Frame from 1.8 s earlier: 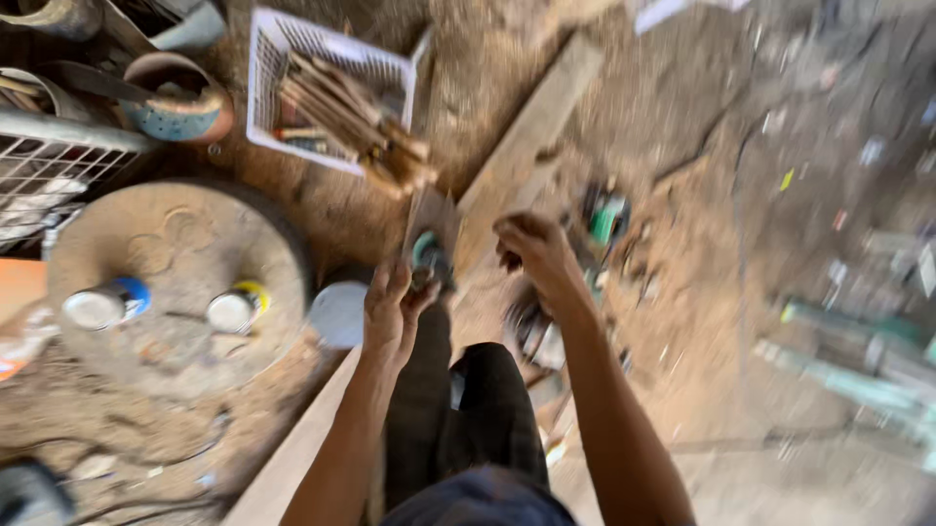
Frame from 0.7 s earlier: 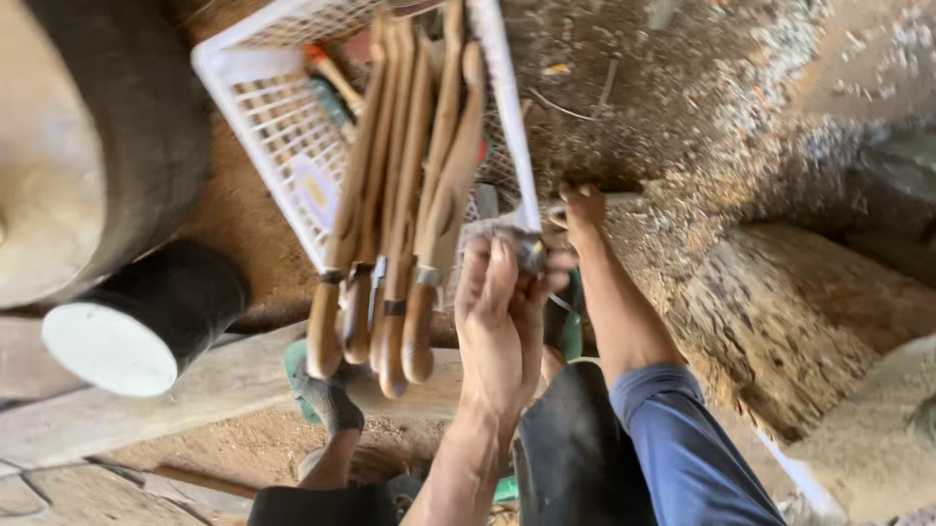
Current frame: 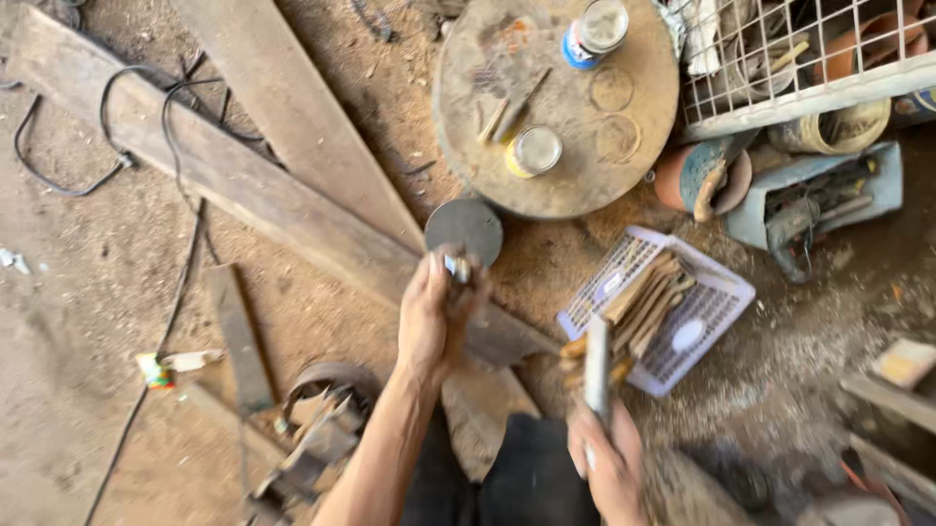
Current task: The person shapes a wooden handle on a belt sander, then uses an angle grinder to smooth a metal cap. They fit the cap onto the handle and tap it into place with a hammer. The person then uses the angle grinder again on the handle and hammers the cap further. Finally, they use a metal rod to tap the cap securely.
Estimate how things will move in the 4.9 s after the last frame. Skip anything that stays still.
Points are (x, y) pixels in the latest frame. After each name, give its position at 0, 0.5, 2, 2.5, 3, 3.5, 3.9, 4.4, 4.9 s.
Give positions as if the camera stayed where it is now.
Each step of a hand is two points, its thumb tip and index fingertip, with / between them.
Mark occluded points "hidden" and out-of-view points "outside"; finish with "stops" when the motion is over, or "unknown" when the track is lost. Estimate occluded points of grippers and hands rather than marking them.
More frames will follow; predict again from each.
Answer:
small metal ring cap: (458, 269) outside hidden (832, 453) (821, 127) (819, 42) (750, 115) (719, 141) (694, 162)
tapered steel rod: (597, 383) outside hidden (826, 475) (739, 105) (817, 43) (745, 116) (728, 110) (691, 161)
left hand: (435, 253)/(463, 244) outside unknown
right hand: (589, 411)/(577, 393) outside unknown

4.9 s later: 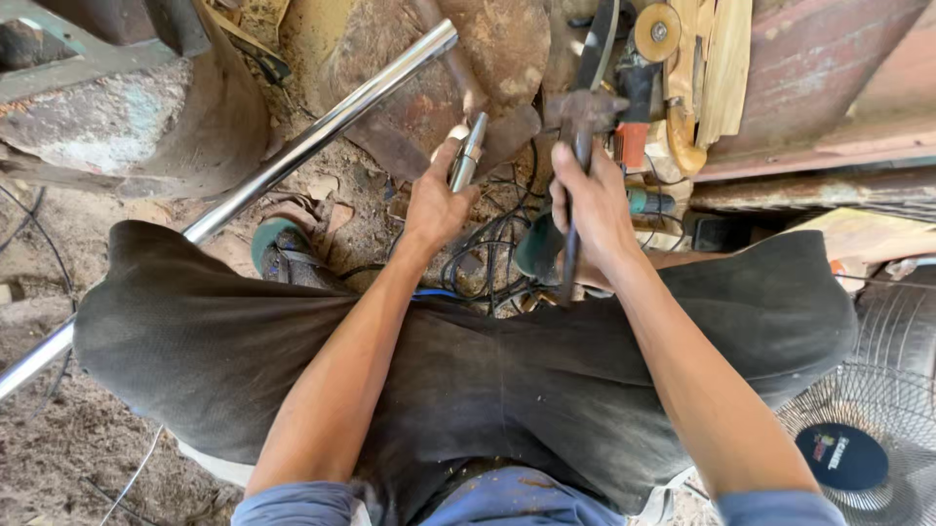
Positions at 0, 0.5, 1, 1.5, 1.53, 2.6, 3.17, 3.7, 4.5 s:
small metal ring cap: (471, 152) (488, 152) (474, 156) (482, 154) (482, 150) (489, 141) (477, 157) (487, 150) (483, 152)
tapered steel rod: (468, 155) (485, 157) (473, 164) (478, 168) (479, 165) (486, 148) (477, 160) stops
metal hammer: (579, 158) (532, 167) (553, 164) (552, 165) (528, 169) (559, 152) (571, 151) (547, 168) (530, 172)
left hand: (473, 193)/(451, 138) (488, 196)/(477, 156) (481, 187)/(468, 162) (479, 177)/(477, 158) (479, 177)/(477, 158) (484, 177)/(473, 146) (472, 177)/(473, 150) (487, 174)/(481, 152) (485, 185)/(484, 161)
right hand: (559, 154)/(563, 168) (517, 174)/(536, 174) (534, 163)/(550, 175) (539, 159)/(551, 156) (527, 161)/(543, 160) (544, 141)/(555, 138) (554, 147)/(552, 167) (533, 161)/(544, 170) (518, 171)/(536, 180)

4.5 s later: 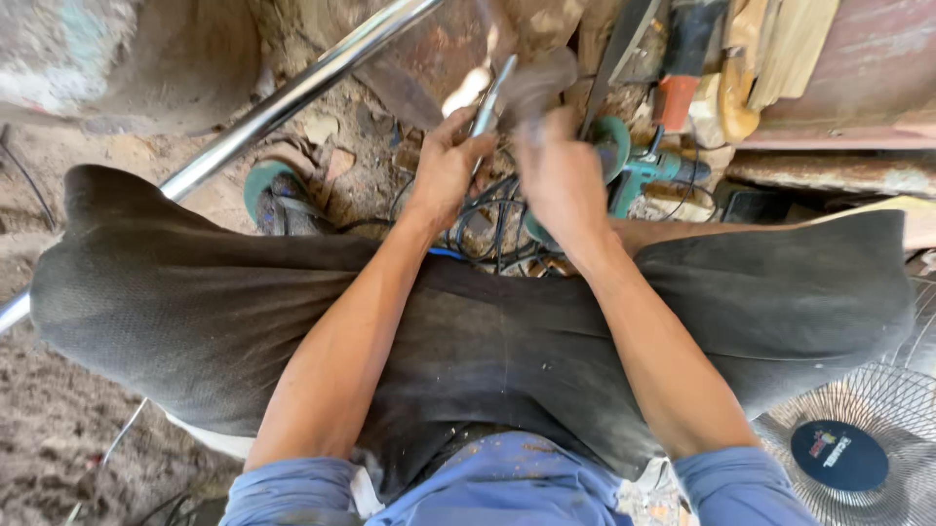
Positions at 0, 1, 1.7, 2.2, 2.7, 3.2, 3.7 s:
small metal ring cap: (488, 105) (474, 100) (368, 6) (380, 3) (368, 3) (359, 12) (463, 89)
tapered steel rod: (486, 115) (481, 125) (528, 124) (508, 141) (483, 159) (472, 164) (479, 135)
metal hammer: (541, 131) (553, 172) (597, 176) (578, 184) (556, 194) (548, 198) (549, 183)
left hand: (489, 145)/(489, 116) (469, 92)/(472, 65) (325, 7)/outside (345, 20)/outside (350, 30)/outside (321, 21)/(354, 15) (440, 90)/(448, 55)
right hand: (527, 131)/(547, 142) (516, 191)/(512, 144) (569, 191)/(565, 168) (555, 203)/(541, 165) (534, 219)/(527, 187) (523, 225)/(512, 185) (523, 211)/(512, 164)

